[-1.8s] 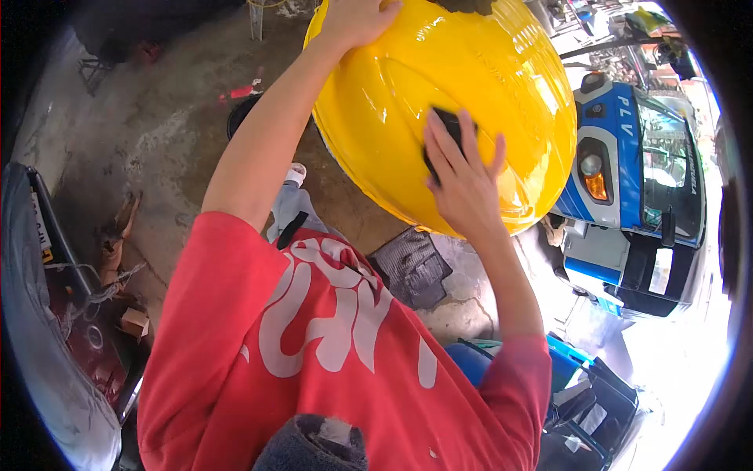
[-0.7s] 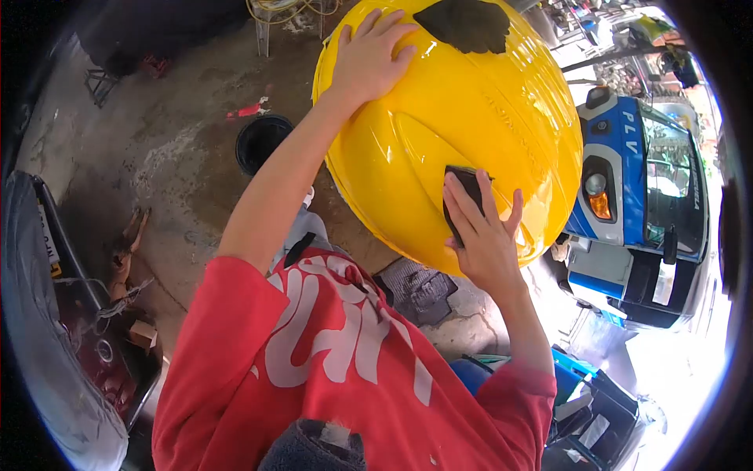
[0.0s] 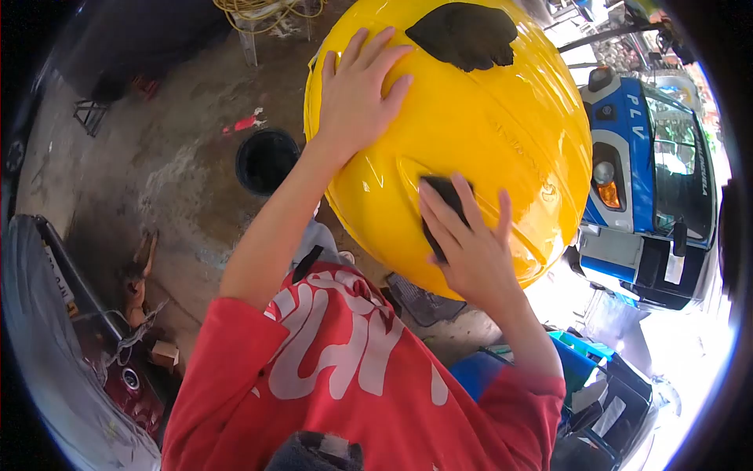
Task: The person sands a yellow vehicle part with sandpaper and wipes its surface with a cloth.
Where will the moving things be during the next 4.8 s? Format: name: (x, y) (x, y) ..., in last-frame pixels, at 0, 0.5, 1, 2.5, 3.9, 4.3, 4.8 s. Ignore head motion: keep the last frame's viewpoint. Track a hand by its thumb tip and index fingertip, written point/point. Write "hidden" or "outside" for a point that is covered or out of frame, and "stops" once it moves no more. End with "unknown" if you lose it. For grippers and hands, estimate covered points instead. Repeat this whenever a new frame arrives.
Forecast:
black sandpaper block: (444, 212) (483, 255) (496, 257) (508, 269) (473, 225) (450, 217) (483, 250)
right hand: (432, 256)/(422, 202) (461, 295)/(463, 250) (448, 284)/(485, 243) (488, 265)/(520, 259) (428, 244)/(464, 208) (426, 256)/(430, 213) (463, 280)/(467, 244)

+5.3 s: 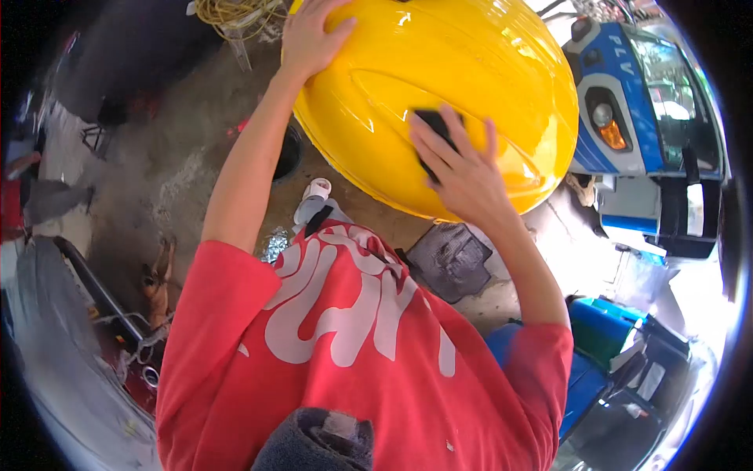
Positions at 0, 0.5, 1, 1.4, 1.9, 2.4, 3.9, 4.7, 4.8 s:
black sandpaper block: (434, 139) (556, 249) (504, 260) (473, 305) (374, 295) (276, 289) (496, 177) (516, 182) (484, 154)
black cloth: outside outside outside outside (422, 20) (462, 180) outside outside outside
left hand: (351, 20)/(345, 0) (348, 28)/(342, 8) (480, 210)/(502, 171) outside (407, 33)/(437, 12) (454, 196)/(474, 188) outside stops
right hand: (427, 183)/(413, 135) (558, 254)/(551, 244) (518, 274)/(515, 257) (486, 312)/(483, 302) (389, 304)/(382, 295) (287, 298)/(279, 290) (479, 153)/(513, 168) (493, 159)/(527, 172) (448, 131)/(491, 137)

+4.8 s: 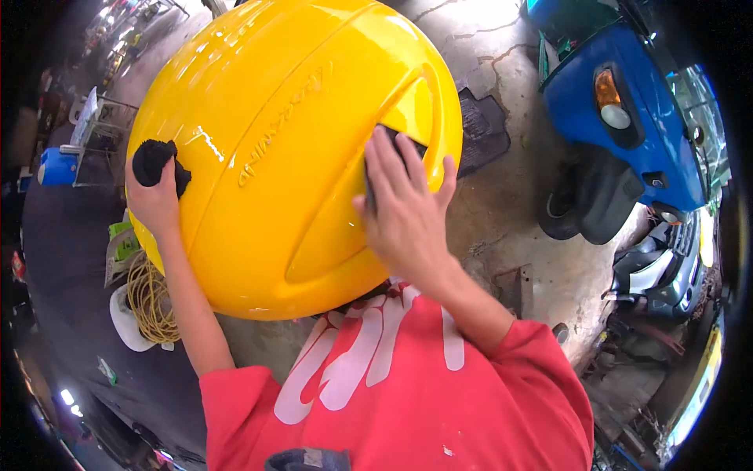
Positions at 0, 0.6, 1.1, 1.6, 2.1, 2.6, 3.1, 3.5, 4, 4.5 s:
black sandpaper block: (393, 161) (410, 134) (399, 148) (488, 93) (503, 225) (474, 211) (406, 173) (405, 200) (419, 153) (460, 305)
black cloth: (159, 166) (160, 161) (161, 160) (158, 159) (165, 181) stops
left hand: (168, 153)/(144, 153) (165, 150)/(138, 147) (167, 151)/(138, 147) (165, 149)/(138, 147) (391, 203)/(406, 147) (383, 170)/(403, 133) (351, 185)/(365, 146) (350, 187)/(363, 147) (351, 183)/(366, 146) (369, 219)/(394, 187)
right hand: (361, 198)/(373, 148) (387, 150)/(400, 108) (378, 174)/(383, 127) (476, 89)/(481, 61) (506, 222)/(501, 210) (458, 216)/(484, 185) (375, 187)/(411, 150) (366, 216)/(403, 172) (386, 159)/(419, 125) (433, 315)/(465, 278)

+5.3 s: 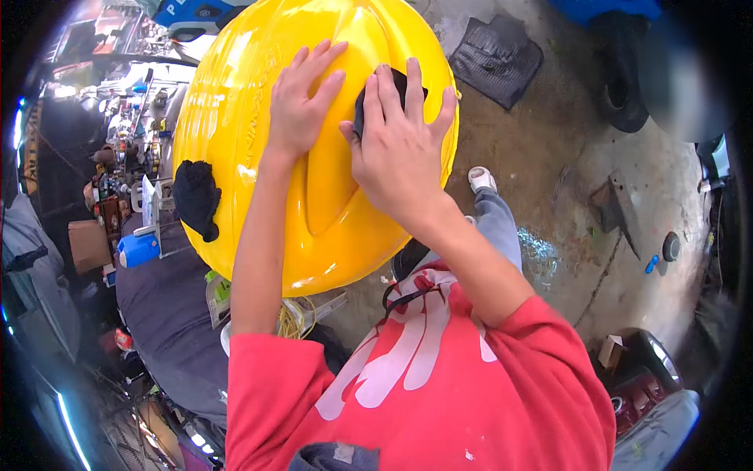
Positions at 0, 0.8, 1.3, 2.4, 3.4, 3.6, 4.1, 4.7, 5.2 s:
black sandpaper block: (386, 100) (512, 144) (379, 135) (396, 119) (353, 53) (343, 137) (355, 190) (364, 76) outside
left hand: (340, 79)/(343, 49) (373, 118)/(381, 84) (328, 66)/(337, 47) (287, 109)/(284, 92) (293, 110)/(289, 93) (292, 108)/(290, 92) (292, 113)/(289, 98) (288, 106)/(286, 94) (294, 110)/(285, 93)
right hand: (347, 143)/(368, 92) (507, 149)/(508, 121) (356, 160)/(367, 115) (396, 115)/(387, 63) (340, 80)/(332, 41) (343, 166)/(322, 124) (367, 205)/(325, 177) (362, 106)/(337, 73) outside

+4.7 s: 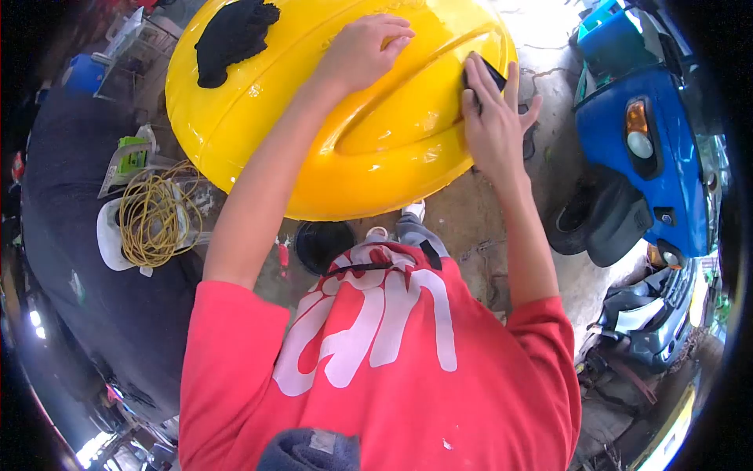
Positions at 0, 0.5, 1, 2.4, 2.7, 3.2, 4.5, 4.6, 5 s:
black sandpaper block: (484, 81) (567, 85) (533, 188) (480, 59) (568, 201) (449, 138) (508, 204) (516, 149) (479, 101)
left hand: (406, 41)/(408, 32) (408, 48)/(410, 31) (480, 78)/(499, 58) (426, 78)/(447, 57) (417, 102)/(440, 77) (464, 47)/(478, 38) (458, 103)/(479, 98) (441, 88)/(463, 81) (435, 72)/(452, 59)
right hand: (461, 95)/(468, 61) (570, 86)/(566, 73) (536, 188)/(535, 175) (456, 63)/(479, 47) (557, 188)/(560, 162) (422, 140)/(454, 116) (506, 198)/(523, 178) (490, 160)/(517, 134) (456, 106)/(482, 87)

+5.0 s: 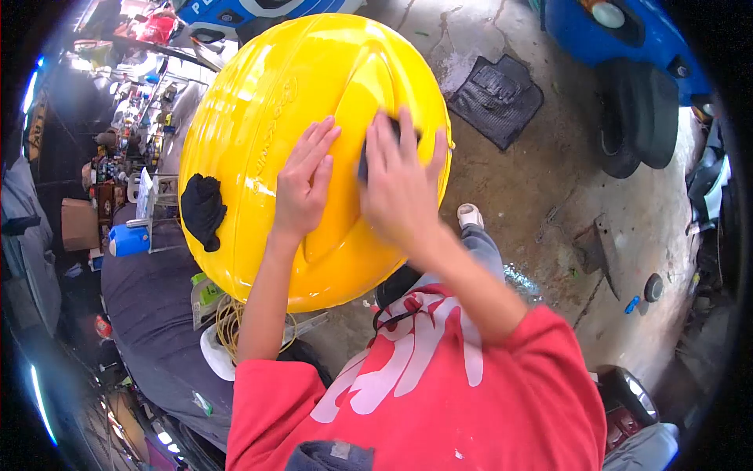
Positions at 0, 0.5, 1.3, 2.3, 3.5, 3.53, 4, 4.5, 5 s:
black sandpaper block: (385, 144) (356, 145) (360, 168) (383, 53) (328, 166) (336, 147) (351, 105) (374, 62) (396, 2)
left hand: (327, 156)/(335, 129) (287, 151)/(291, 128) (275, 145)/(286, 126) (442, 127)/(382, 124) unknown
right hand: (366, 167)/(378, 128) (349, 174)/(345, 133) (364, 195)/(340, 162) (391, 57)/(362, 48) (379, 160)/(339, 182) (379, 155)/(338, 176) (390, 122)/(344, 132) (397, 99)/(358, 87) (392, 13)/(360, 4)

